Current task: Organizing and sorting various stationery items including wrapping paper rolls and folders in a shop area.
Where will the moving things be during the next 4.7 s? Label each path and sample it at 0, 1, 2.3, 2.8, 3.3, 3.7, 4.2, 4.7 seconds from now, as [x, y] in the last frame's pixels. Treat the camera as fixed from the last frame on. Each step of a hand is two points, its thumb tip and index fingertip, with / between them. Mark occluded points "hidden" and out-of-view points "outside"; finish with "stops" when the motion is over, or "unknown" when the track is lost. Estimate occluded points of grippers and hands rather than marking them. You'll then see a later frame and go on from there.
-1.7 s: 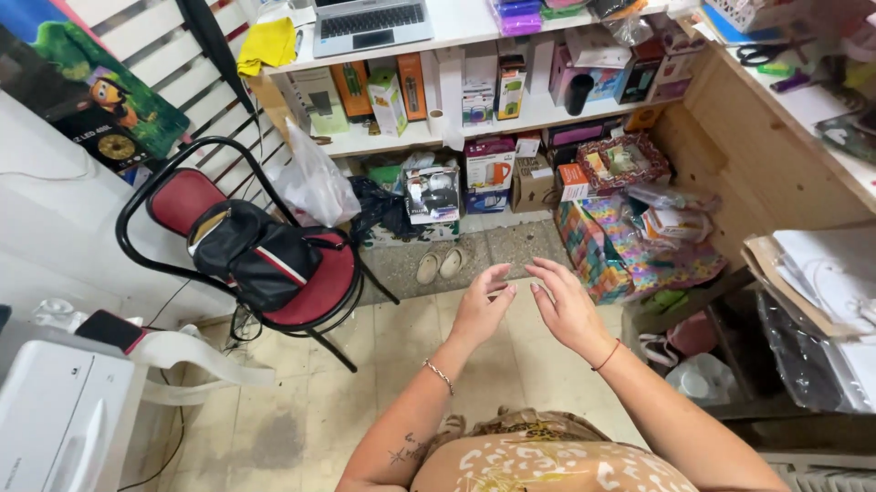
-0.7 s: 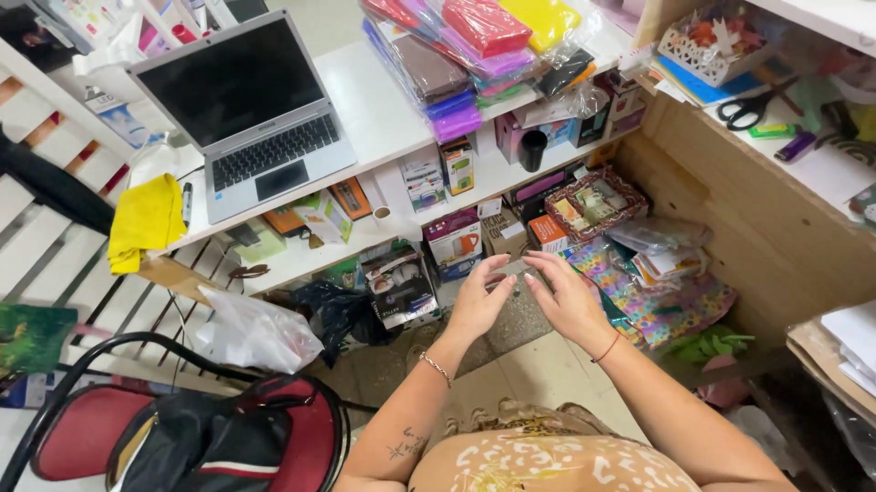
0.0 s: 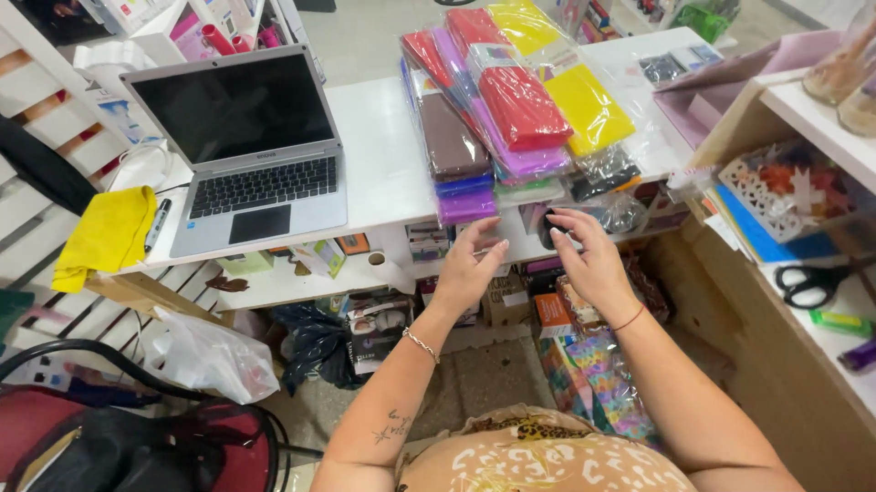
red crepe paper pack: [502, 75] [498, 69] [472, 176] [436, 247] [319, 383] outside outside hidden
left hand: [506, 244]/[497, 221] [509, 135]/[504, 119] [450, 216]/[431, 200] [440, 344]/[404, 303] outside/[304, 482] outside outside unknown
right hand: [556, 233]/[548, 218] [536, 134]/[546, 116] [500, 183]/[469, 198] [461, 253]/[452, 234] [352, 393]/[335, 368] outside outside unknown

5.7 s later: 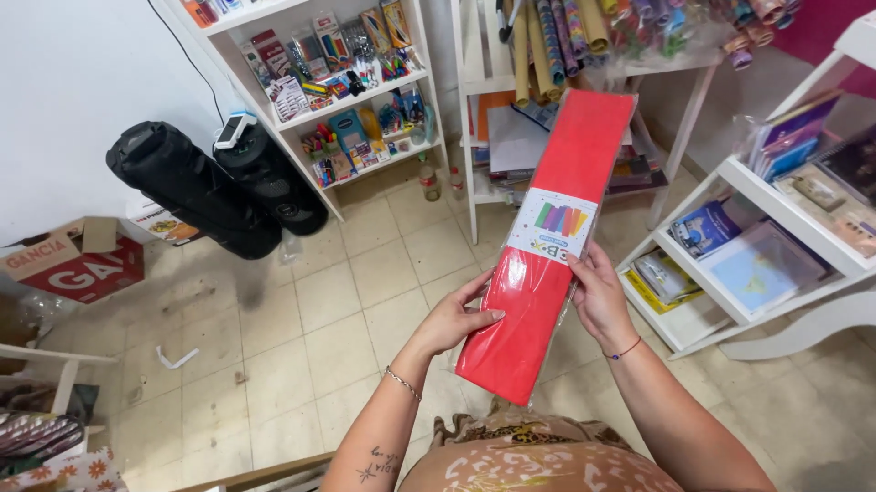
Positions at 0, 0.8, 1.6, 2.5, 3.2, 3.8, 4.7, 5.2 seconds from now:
red crepe paper pack: [547, 239] [491, 109] [478, 57] [485, 38] [486, 37] [488, 27] stops
left hand: [502, 317]/[492, 268] [476, 145]/[460, 126] [460, 78]/[452, 70] [482, 56]/[469, 45] [481, 72]/[483, 58] [483, 72]/[485, 57] [525, 71]/[536, 50] [613, 152]/[634, 138]
right hand: [572, 257]/[578, 236] [482, 84]/[500, 83] [467, 45]/[489, 38] [484, 44]/[495, 30] [484, 100]/[488, 74] [490, 91]/[495, 73] [531, 79]/[541, 61] [616, 153]/[636, 142]

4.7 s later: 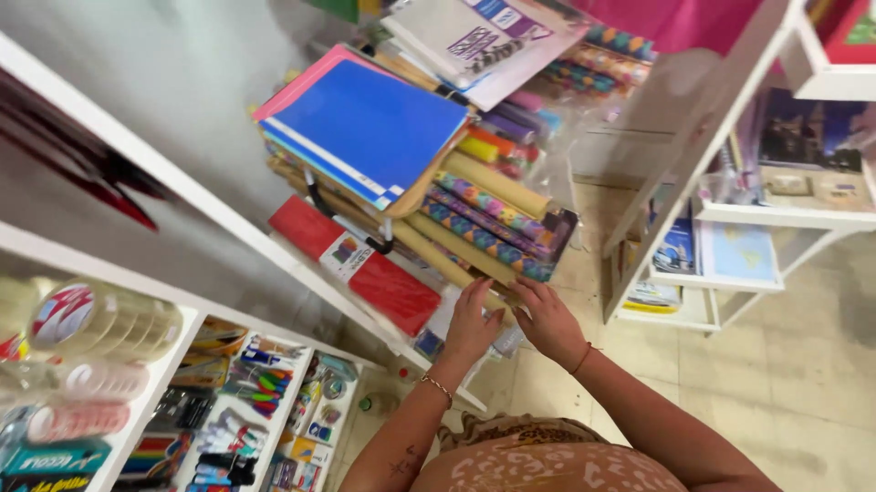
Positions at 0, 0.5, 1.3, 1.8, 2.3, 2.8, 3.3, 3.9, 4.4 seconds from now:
left hand: [503, 310]/[491, 277] [742, 343]/[739, 309] outside outside outside outside unknown
right hand: [515, 309]/[510, 285] [756, 346]/[763, 319] outside outside outside outside unknown

